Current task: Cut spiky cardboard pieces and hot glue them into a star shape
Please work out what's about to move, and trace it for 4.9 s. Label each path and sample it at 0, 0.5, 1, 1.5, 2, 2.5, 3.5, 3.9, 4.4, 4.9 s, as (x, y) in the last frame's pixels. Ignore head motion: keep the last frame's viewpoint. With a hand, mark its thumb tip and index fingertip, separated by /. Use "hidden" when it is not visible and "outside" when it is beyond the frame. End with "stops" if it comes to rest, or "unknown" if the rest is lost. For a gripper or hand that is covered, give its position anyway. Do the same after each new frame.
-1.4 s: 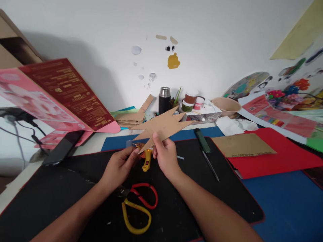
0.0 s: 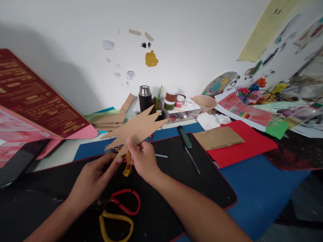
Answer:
spiky brown cardboard cutout: (136, 128) (137, 128) (135, 129) (138, 127) (143, 127) (142, 126) (141, 127) (143, 126) (141, 129) (140, 128)
left hand: (124, 159)/(123, 163) (122, 159)/(123, 161) (123, 160)/(123, 159) (122, 159)/(122, 160) (120, 159)/(123, 159) (117, 153)/(119, 167) (119, 152)/(115, 165) (115, 149)/(115, 161) (116, 151)/(118, 161) (117, 153)/(115, 162)
right hand: (127, 138)/(133, 154) (129, 135)/(135, 153) (127, 137)/(133, 153) (128, 136)/(135, 152) (131, 134)/(138, 151) (131, 133)/(140, 151) (129, 135)/(138, 154) (132, 132)/(139, 153) (131, 133)/(138, 155) (129, 134)/(137, 154)

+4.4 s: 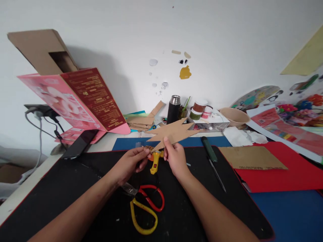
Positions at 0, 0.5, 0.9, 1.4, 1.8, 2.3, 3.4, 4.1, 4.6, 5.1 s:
left hand: (152, 148)/(150, 158) (152, 150)/(148, 158) (151, 148)/(146, 158) (153, 149)/(150, 160) (154, 150)/(149, 159) (154, 151)/(151, 159) (152, 150)/(150, 158) (152, 149)/(150, 156) (151, 157)/(152, 155) (149, 156)/(152, 152)

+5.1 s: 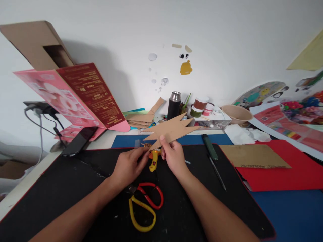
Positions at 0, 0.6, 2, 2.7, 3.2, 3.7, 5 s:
spiky brown cardboard cutout: (170, 130) (162, 137) (164, 134) stops
clear plastic ruler: (137, 145) (137, 145) (137, 145) (137, 145) (137, 145) (137, 145) (129, 133)
left hand: (148, 153)/(151, 150) (148, 151)/(152, 148) (149, 152)/(148, 153) (147, 149)/(146, 154) (149, 151)/(148, 155) (146, 148)/(145, 155) (123, 128)/(122, 129)

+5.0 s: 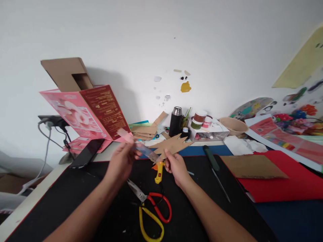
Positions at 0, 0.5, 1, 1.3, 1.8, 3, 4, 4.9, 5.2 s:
spiky brown cardboard cutout: (170, 146) (170, 146) (169, 146) (169, 146) (168, 146) (166, 148) (167, 145) (150, 156) (150, 154)
clear plastic ruler: (138, 145) (148, 146) (145, 145) (145, 146) (144, 146) (135, 145) (138, 166) stops
left hand: (132, 141)/(131, 142) (141, 148)/(144, 144) (141, 147)/(144, 145) (142, 148)/(145, 145) (142, 147)/(144, 144) (135, 142)/(134, 145) (132, 155)/(129, 146) (141, 147)/(145, 151) (145, 155)/(146, 152)
right hand: (164, 148)/(167, 165) (162, 149)/(166, 167) (162, 149)/(165, 168) (162, 149)/(165, 167) (161, 149)/(165, 168) (160, 151)/(165, 169) (161, 150)/(166, 168) (151, 163)/(159, 178) (156, 155)/(161, 167)

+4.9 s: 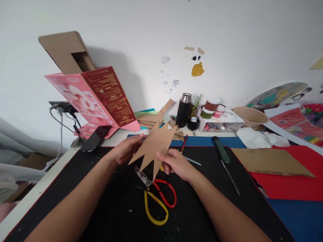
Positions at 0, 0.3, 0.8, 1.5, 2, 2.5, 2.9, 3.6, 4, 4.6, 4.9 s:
spiky brown cardboard cutout: (156, 144) (157, 142) (156, 139) (149, 138) (147, 135) (146, 135) (145, 136) (137, 131) (129, 125) (120, 121) (118, 121)
yellow hot glue gun: (163, 167) (163, 167) (163, 167) (163, 167) (163, 167) (163, 167) (163, 167) (163, 167) (163, 167) (148, 161) (145, 161)
left hand: (147, 135)/(151, 139) (151, 142)/(152, 140) (148, 132)/(154, 137) (137, 127)/(152, 131) (130, 129)/(143, 131) (134, 127)/(143, 129) (136, 126)/(143, 130) (128, 122)/(136, 125) (121, 117)/(130, 122) (109, 112)/(124, 115) (107, 112)/(122, 115)
right hand: (157, 151)/(165, 166) (163, 143)/(167, 155) (166, 140)/(170, 152) (165, 140)/(167, 153) (168, 139)/(167, 150) (163, 143)/(163, 141) (164, 144)/(162, 148) (187, 128)/(187, 144) (161, 147)/(162, 155) (159, 160)/(171, 168) (160, 159)/(169, 170)

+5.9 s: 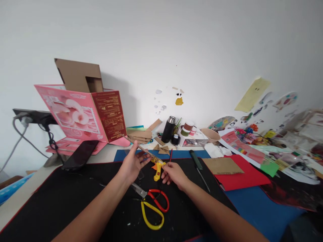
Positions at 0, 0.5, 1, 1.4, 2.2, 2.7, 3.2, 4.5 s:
spiky brown cardboard cutout: (143, 149) (152, 158) (154, 158) (156, 158) (133, 140) (130, 145) (133, 148) (129, 148)
yellow hot glue gun: (158, 166) (158, 169) (161, 168) (163, 169) (167, 156) (163, 152) (165, 150) (167, 152)
left hand: (137, 139)/(143, 143) (148, 145)/(152, 155) (147, 148)/(154, 154) (151, 148)/(158, 154) (125, 134)/(134, 137) (121, 137)/(128, 142) (126, 141)/(132, 144) (119, 144)/(128, 148)
right hand: (161, 165)/(162, 170) (157, 164)/(160, 174) (160, 160)/(160, 171) (162, 159)/(159, 171) (167, 157)/(164, 163) (164, 152)/(157, 160) (165, 148)/(157, 155) (161, 150)/(157, 159)

